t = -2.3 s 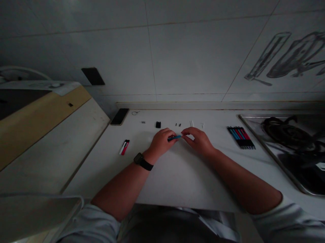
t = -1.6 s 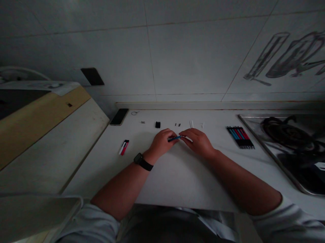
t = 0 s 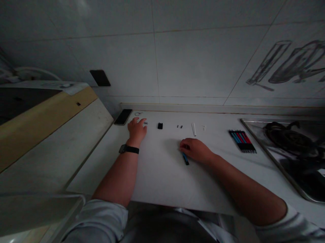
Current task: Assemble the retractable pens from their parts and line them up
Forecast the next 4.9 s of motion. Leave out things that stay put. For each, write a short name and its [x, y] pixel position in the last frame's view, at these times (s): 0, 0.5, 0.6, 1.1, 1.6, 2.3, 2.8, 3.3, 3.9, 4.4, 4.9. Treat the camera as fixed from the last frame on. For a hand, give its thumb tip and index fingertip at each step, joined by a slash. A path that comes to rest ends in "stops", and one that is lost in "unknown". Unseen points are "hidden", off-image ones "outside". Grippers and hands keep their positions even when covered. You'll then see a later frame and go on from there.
black pen grip section: [162, 126] [162, 126] [162, 126] [162, 126] [165, 127] [178, 128] [179, 132] stops
small silver pen tip: [146, 124] [149, 123] [149, 123] [151, 123] [149, 122] [166, 126] [173, 132] stops
left hand: [145, 126]/[145, 119] [146, 127]/[147, 125] [147, 126]/[148, 125] [156, 123]/[155, 122] [154, 121]/[154, 121] [167, 127]/[166, 126] [173, 134]/[172, 133] stops
right hand: [182, 149]/[181, 150] [183, 143]/[181, 143] [184, 141]/[182, 141] [176, 137]/[172, 133] [167, 128]/[164, 126] [179, 131]/[176, 129] [182, 134]/[180, 131] stops

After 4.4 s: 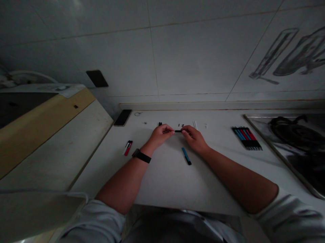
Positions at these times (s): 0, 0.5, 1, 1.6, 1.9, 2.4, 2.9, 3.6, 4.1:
right hand: [182, 133]/[181, 131] [182, 134]/[181, 133] [182, 135]/[181, 131] [183, 134]/[182, 132] [181, 137]/[178, 136] [186, 131]/[183, 124] [187, 130]/[184, 125] [190, 128]/[187, 128] [186, 129]/[182, 128]

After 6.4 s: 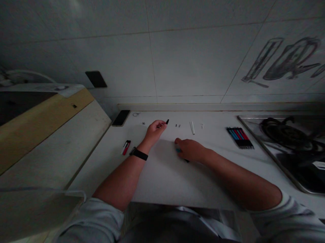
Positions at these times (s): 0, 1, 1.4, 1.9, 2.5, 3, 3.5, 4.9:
blue pen barrel: [181, 153] [188, 151] [188, 151] [188, 151] [188, 151] [188, 151] [188, 151] [182, 146]
black pen grip section: [167, 122] [169, 124] [169, 124] [168, 123] [172, 129] [174, 132] [173, 130] [168, 125]
thin white ink refill: [193, 128] [194, 131] [194, 132] [194, 135] [180, 128] [180, 131] [180, 129] hidden
left hand: [166, 125]/[165, 124] [167, 127]/[166, 127] [168, 127]/[166, 127] [167, 127]/[166, 127] [170, 132]/[170, 130] [172, 133]/[171, 132] [171, 132]/[170, 131] [165, 128]/[167, 126]
right hand: [181, 153]/[177, 145] [196, 131]/[194, 131] [197, 135]/[194, 132] [197, 137]/[194, 138] [184, 128]/[181, 128] [183, 130]/[180, 131] [182, 132]/[179, 125] [179, 145]/[180, 146]

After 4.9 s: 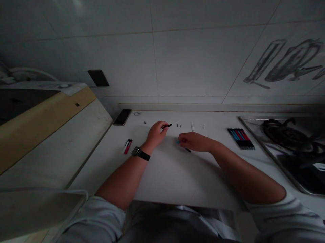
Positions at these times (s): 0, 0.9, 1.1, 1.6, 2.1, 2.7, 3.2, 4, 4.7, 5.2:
blue pen barrel: [183, 146] [190, 131] [190, 132] [186, 135] [184, 136] [184, 137] stops
black pen grip section: [169, 126] [171, 128] [171, 130] [174, 132] [176, 134] [176, 135] [175, 135] [174, 137] stops
left hand: [167, 128]/[168, 126] [169, 130]/[171, 129] [169, 131]/[171, 130] [174, 134]/[176, 133] [174, 134]/[176, 135] [174, 134]/[174, 131] [174, 134]/[174, 135] [174, 134]/[175, 137] [174, 135]/[174, 137] [173, 137]/[174, 136]
right hand: [180, 146]/[181, 146] [188, 132]/[186, 130] [189, 133]/[187, 130] [185, 135]/[181, 133] [184, 135]/[180, 134] [183, 135]/[181, 134] [183, 136]/[180, 135] stops

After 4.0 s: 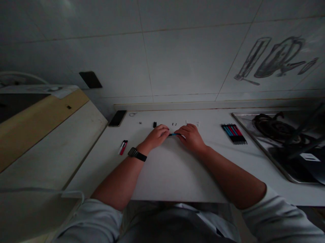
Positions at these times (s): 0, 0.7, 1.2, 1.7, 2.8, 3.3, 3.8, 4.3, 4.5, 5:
blue pen barrel: [177, 135] [177, 135] [177, 135] [179, 132] [220, 115] [224, 129] [223, 133] [222, 131] stops
black pen grip section: [169, 135] [168, 135] [167, 134] [167, 132] [221, 126] [228, 138] stops
left hand: [169, 133]/[170, 135] [169, 134]/[170, 136] [169, 136]/[169, 135] [169, 134]/[168, 132] [170, 134]/[170, 130] [169, 135]/[170, 131] [169, 135]/[170, 132] [169, 135]/[169, 132] [167, 133]/[168, 130] [157, 126]/[159, 122]
right hand: [177, 135]/[174, 135] [177, 135]/[174, 134] [177, 135]/[174, 135] [178, 133]/[177, 131] [216, 110]/[219, 107] [220, 123]/[220, 121] [219, 126]/[219, 125] [221, 124]/[220, 123] [217, 120]/[215, 118] [193, 131]/[191, 133]

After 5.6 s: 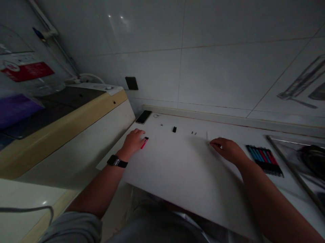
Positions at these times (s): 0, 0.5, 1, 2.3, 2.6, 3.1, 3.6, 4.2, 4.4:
red pen barrel: [145, 143] [156, 152] [178, 151] [188, 142] [194, 140] [195, 136] [183, 131] [189, 136] [191, 137]
left hand: [144, 139]/[146, 135] [155, 148]/[153, 148] [177, 152]/[177, 150] [190, 143]/[187, 144] [196, 141]/[192, 141] [198, 135]/[194, 137] [185, 133]/[182, 134] [191, 137]/[188, 137] [192, 138]/[189, 138]
right hand: [213, 145]/[209, 145] [211, 145]/[208, 146] [198, 150]/[195, 146] [202, 145]/[200, 145] [195, 151]/[195, 150] [198, 147]/[197, 149] [199, 149]/[196, 149] [232, 138]/[229, 135] [229, 140]/[226, 137]

